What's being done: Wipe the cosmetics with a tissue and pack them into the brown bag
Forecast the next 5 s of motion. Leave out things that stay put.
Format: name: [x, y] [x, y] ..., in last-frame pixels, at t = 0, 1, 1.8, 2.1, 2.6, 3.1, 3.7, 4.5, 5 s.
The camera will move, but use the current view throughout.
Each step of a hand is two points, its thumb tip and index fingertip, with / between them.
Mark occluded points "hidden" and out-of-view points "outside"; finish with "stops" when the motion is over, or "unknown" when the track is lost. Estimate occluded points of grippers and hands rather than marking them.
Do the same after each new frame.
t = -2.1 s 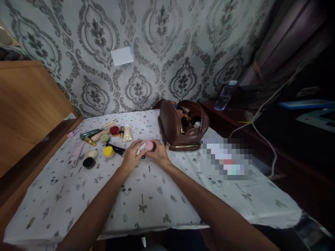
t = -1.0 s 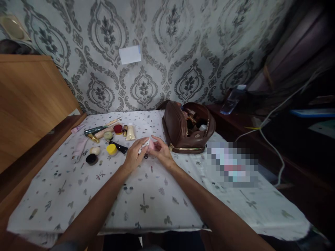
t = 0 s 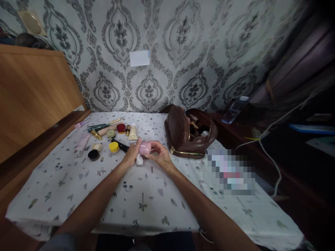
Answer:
small pink jar: [145, 149] [153, 143] [148, 147] [152, 144] [156, 141] [150, 151] [156, 148] [155, 143] [154, 148]
white tissue: [139, 159] [142, 159] [137, 149] [140, 144] [146, 143] [142, 149] [153, 144] [146, 149] [145, 147]
left hand: [141, 137]/[141, 148] [149, 143]/[149, 151] [144, 140]/[142, 144] [145, 142]/[146, 143] [147, 144]/[151, 140] [144, 143]/[147, 141] [150, 149]/[157, 148] [143, 147]/[149, 147] [145, 146]/[151, 143]
right hand: [145, 155]/[148, 144] [151, 147]/[157, 142] [149, 151]/[151, 142] [154, 145]/[155, 141] [159, 139]/[157, 140] [151, 146]/[150, 147] [156, 141]/[154, 142] [159, 140]/[155, 142] [149, 152]/[154, 137]

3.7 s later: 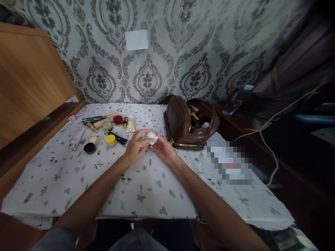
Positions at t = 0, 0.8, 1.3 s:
white tissue: [151, 136] [144, 141] [143, 139]
left hand: [148, 142]/[155, 141] [141, 140]/[148, 139] [143, 138]/[149, 135]
right hand: [155, 133]/[152, 134] [158, 132]/[154, 134] [148, 145]/[152, 129]

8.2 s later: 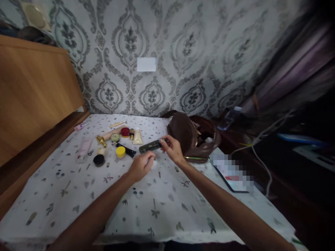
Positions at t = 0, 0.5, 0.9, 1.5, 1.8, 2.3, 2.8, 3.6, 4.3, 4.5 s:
white tissue: [152, 160] [151, 158] [150, 157] [149, 156] [149, 158] [149, 161] [146, 162] hidden hidden [139, 160]
dark green bottle: [151, 146] [169, 159] [163, 157] [160, 156] [164, 157] [159, 158] [157, 161] [168, 161] [159, 162] [154, 163]
left hand: [153, 157]/[156, 158] [174, 156]/[170, 158] [161, 150]/[156, 153] [152, 145]/[148, 151] [165, 150]/[159, 153] [154, 149]/[148, 157] [147, 148]/[144, 157] [167, 159]/[164, 155] [155, 154]/[150, 159] [139, 144]/[137, 158]
right hand: [160, 140]/[160, 140] [166, 159]/[168, 148] [166, 161]/[167, 150] [166, 156]/[168, 155] [166, 158]/[168, 156] [165, 159]/[166, 157] [162, 161]/[166, 160] [167, 161]/[166, 158] [165, 166]/[166, 159] [166, 165]/[166, 159]

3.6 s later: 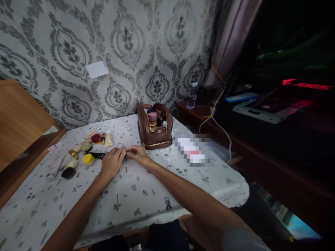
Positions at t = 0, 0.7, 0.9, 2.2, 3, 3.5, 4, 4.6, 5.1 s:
dark green bottle: [126, 154] [119, 158] [113, 160] [110, 162] [118, 162] [112, 166] [120, 163] [114, 168] [109, 172]
left hand: [124, 153]/[125, 150] [113, 151]/[112, 158] [95, 147]/[95, 160] [100, 153]/[98, 156] [115, 159]/[114, 160] [99, 170]/[101, 168] [118, 154]/[119, 156] [108, 165]/[106, 168] [94, 168]/[95, 172]
right hand: [123, 155]/[126, 152] [125, 159]/[126, 153] [124, 158]/[125, 153] [121, 157]/[125, 155] [121, 160]/[124, 157] [122, 160]/[124, 157] stops

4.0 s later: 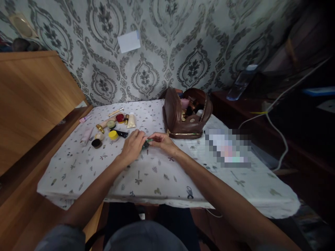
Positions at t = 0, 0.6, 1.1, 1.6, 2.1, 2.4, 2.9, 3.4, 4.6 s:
dark green bottle: [146, 144] [139, 148] [135, 150] [144, 148] [137, 152] [136, 153] [146, 141] [138, 146] [145, 133]
left hand: [145, 136]/[144, 138] [134, 144]/[130, 146] [121, 144]/[121, 148] [145, 140]/[142, 142] [129, 149]/[127, 152] [122, 150]/[120, 155] [145, 137]/[143, 140] [129, 146]/[128, 148] [141, 133]/[137, 137]
right hand: [148, 144]/[148, 139] [147, 145]/[147, 141] [147, 144]/[147, 140] [147, 144]/[147, 141] [147, 143]/[147, 143] [148, 143]/[147, 141] [148, 144]/[148, 135] [149, 142]/[149, 137] [164, 140]/[159, 136]

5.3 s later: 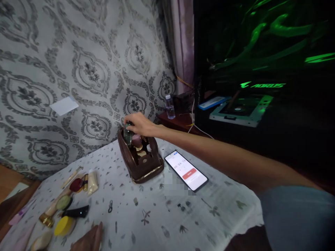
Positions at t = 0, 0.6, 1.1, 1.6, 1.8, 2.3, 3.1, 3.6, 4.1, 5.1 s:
white tissue: hidden hidden hidden hidden [101, 241] [101, 243] [96, 232] [93, 238] [94, 238] [92, 241]
right hand: [128, 127]/[125, 126] [126, 135]/[122, 134] [127, 136]/[124, 132] [128, 134]/[127, 132] [130, 134]/[128, 134] [131, 140]/[128, 139] [89, 219]/[88, 216] [85, 229]/[86, 227] stops

